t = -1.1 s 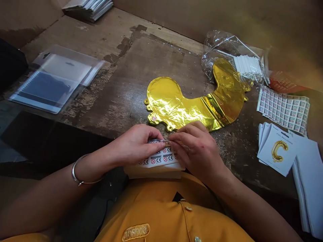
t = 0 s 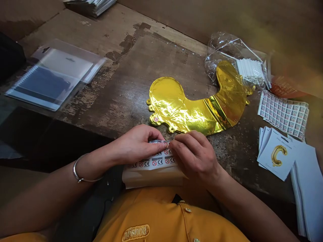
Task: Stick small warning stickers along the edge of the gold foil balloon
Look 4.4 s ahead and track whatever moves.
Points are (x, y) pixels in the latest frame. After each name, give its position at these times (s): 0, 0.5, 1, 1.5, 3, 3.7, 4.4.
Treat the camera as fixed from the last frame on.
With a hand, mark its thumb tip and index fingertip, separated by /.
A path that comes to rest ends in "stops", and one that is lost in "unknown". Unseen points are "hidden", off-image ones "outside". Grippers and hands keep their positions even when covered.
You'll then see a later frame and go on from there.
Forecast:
sheet of CE warning stickers: (153, 166) (153, 166) (151, 169) (148, 170) (158, 166) (154, 146) (154, 146)
small warning sticker: hidden hidden hidden (166, 142) (192, 120) (168, 111) (163, 113)
left hand: (170, 146)/(164, 151) (170, 147)/(164, 152) (169, 146)/(163, 153) (168, 148)/(164, 151) (164, 142)/(162, 149) (151, 132)/(152, 134) (152, 131)/(152, 135)
right hand: (173, 149)/(170, 147) (172, 146)/(170, 146) (174, 150)/(168, 149) (175, 151)/(168, 148) (188, 123)/(189, 124) (169, 111)/(169, 115) (165, 111)/(165, 116)

